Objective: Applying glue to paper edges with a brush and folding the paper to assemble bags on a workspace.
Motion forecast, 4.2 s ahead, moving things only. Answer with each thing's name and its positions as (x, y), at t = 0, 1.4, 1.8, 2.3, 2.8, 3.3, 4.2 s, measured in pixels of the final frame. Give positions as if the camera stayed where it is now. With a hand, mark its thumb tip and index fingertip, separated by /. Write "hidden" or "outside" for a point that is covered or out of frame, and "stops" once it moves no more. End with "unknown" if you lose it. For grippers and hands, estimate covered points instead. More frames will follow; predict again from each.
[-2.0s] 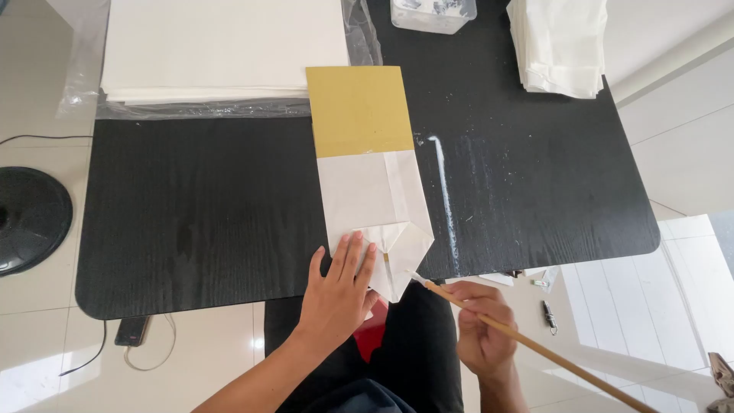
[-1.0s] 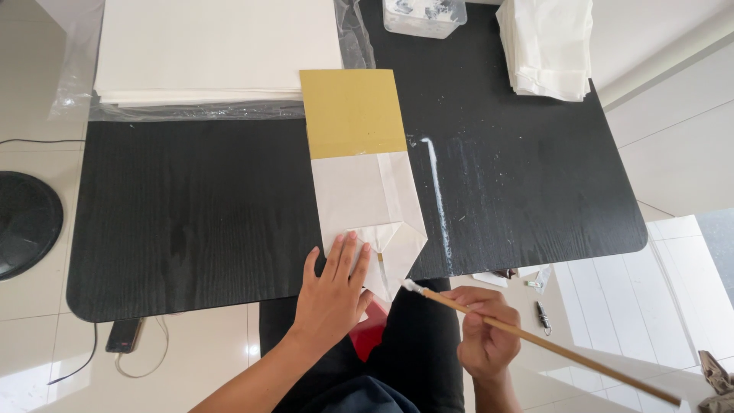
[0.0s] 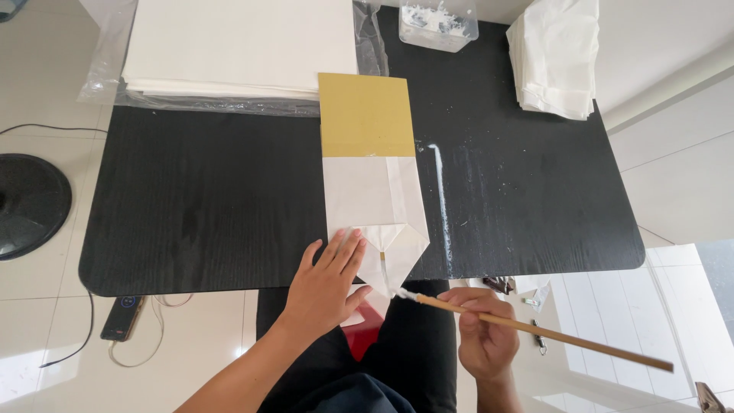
wooden glue brush: (534, 330) (517, 291) (508, 278) (492, 276) (481, 279) (517, 293) (511, 300)
right hand: (468, 314)/(467, 307) (462, 293)/(459, 289) (457, 286)/(454, 282) (441, 282)/(439, 279) (431, 285)/(428, 282) (456, 291)/(463, 288) (452, 304)/(456, 299)

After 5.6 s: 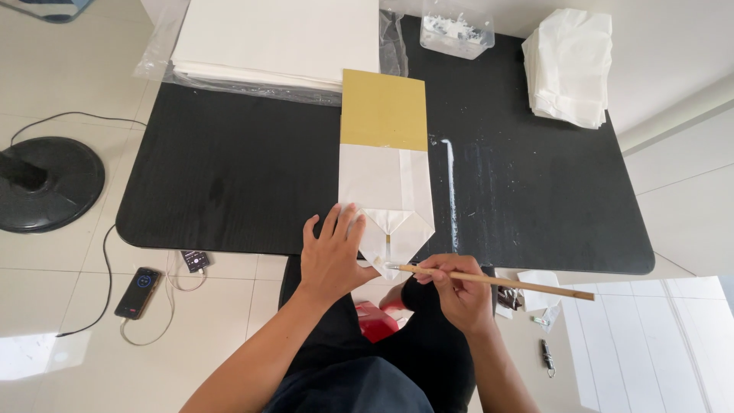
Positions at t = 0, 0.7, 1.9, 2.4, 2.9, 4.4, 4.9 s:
wooden glue brush: (490, 280) (503, 292) (496, 272) (513, 284) (514, 287) (490, 264) (514, 266)
left hand: (389, 260)/(363, 219) (383, 265)/(360, 219) (369, 260)/(363, 219) (379, 266)/(372, 212) (367, 265)/(373, 211) stops
right hand: (433, 268)/(441, 270) (451, 285)/(453, 284) (444, 263)/(444, 261) (459, 269)/(457, 267) (457, 269)/(457, 269) (437, 264)/(440, 263) (454, 260)/(455, 261)

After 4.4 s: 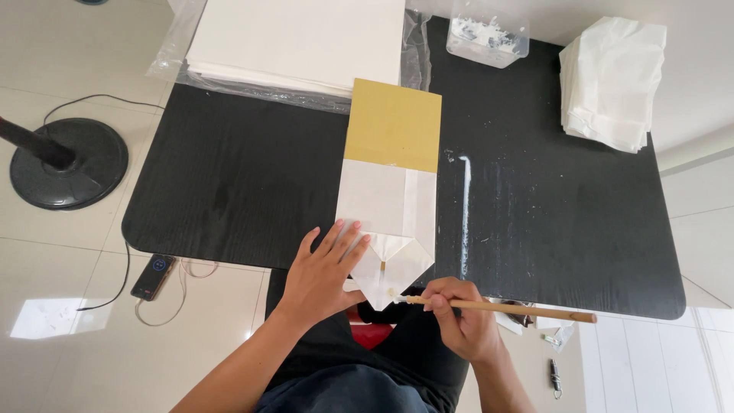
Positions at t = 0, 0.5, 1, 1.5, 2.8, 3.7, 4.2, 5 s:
wooden glue brush: (494, 306) (520, 314) (501, 308) (486, 300) (465, 281) (493, 307) (497, 317) (507, 308)
left hand: (365, 289)/(367, 238) (365, 286)/(368, 238) (367, 286)/(368, 238) (367, 285)/(367, 238) (373, 287)/(361, 232) (378, 289)/(360, 232) (380, 290)/(360, 233) (370, 287)/(361, 234)
right hand: (438, 299)/(441, 299) (455, 300)/(457, 300) (441, 297)/(442, 295) (426, 294)/(428, 290) (410, 280)/(414, 276) (438, 306)/(439, 303) (437, 309)/(438, 306) (448, 307)/(450, 310)

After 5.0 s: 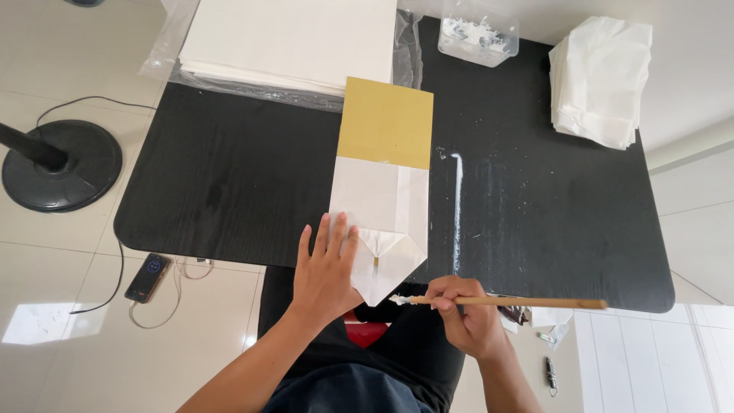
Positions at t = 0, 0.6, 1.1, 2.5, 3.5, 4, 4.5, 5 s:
wooden glue brush: (499, 301) (494, 323) (500, 321) (491, 317) (490, 300) (497, 298) (480, 285) (487, 289)
right hand: (441, 301)/(443, 305) (435, 305)/(433, 294) (440, 296)/(436, 292) (447, 303)/(441, 304) (441, 295)/(435, 291) stops

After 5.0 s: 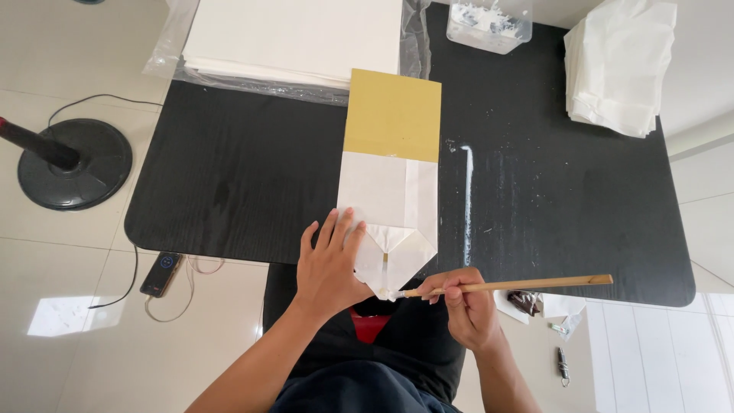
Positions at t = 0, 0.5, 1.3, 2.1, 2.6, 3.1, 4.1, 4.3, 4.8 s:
wooden glue brush: (502, 286) (537, 299) (548, 24) (503, 36) stops
white paper bag: (389, 221) (387, 214) (386, 213) (388, 210) (383, 223) (375, 233) (346, 269) (333, 274) (327, 262)
yellow cardboard template: (392, 126) (392, 126) (392, 126) (392, 126) (387, 138) (392, 141) (363, 200) (363, 208) (361, 199)
left hand: (383, 276)/(361, 225) (396, 276)/(360, 227) (390, 250)/(373, 230) (378, 253)/(402, 242) (382, 287)/(398, 258) (370, 293)/(388, 270) (339, 273)/(334, 292) (340, 268)/(336, 287) (328, 266)/(330, 288)
right hand: (452, 289)/(446, 290) (477, 292)/(467, 285) (521, 12)/(521, 14) (489, 65)/(525, 49) (418, 110)/(446, 101) (433, 126)/(441, 123) (358, 163)/(386, 132) (364, 167)/(392, 144) (377, 115)/(407, 145)

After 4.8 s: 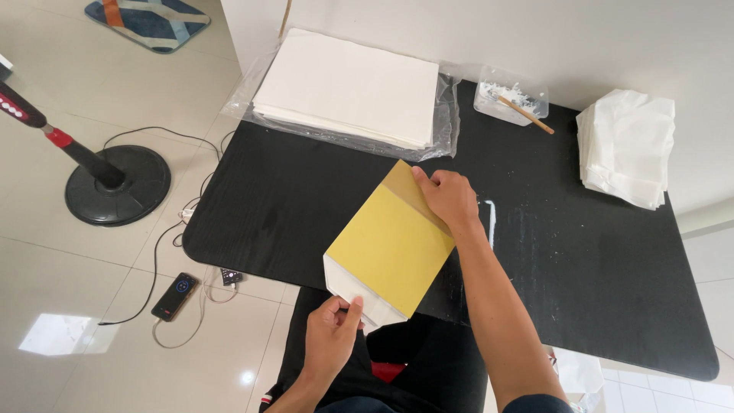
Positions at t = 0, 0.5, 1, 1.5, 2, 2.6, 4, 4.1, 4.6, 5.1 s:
white paper bag: (360, 295) (356, 293) (362, 277) (259, 313) (369, 334) (511, 293) (628, 138) stops
yellow cardboard template: (392, 241) (382, 233) (408, 215) (414, 229) (407, 223) (407, 223) (382, 230) (389, 230) (406, 240) (411, 245)
left hand: (361, 299)/(360, 321) (358, 295)/(360, 316) (347, 301)/(345, 323) (194, 324)/(189, 344) (340, 327)/(328, 336) (413, 307)/(420, 280) (367, 284)/(372, 265) (374, 290)/(379, 269) (407, 292)/(362, 240) (400, 267)/(350, 226)
right hand: (416, 168)/(440, 196) (395, 160)/(424, 184) (433, 142)/(459, 168) (412, 159)/(429, 167) (438, 316)/(406, 261) (575, 309)/(570, 304) (620, 117)/(662, 135) (635, 123)/(681, 139) (418, 291)/(441, 263) (409, 289)/(448, 262)

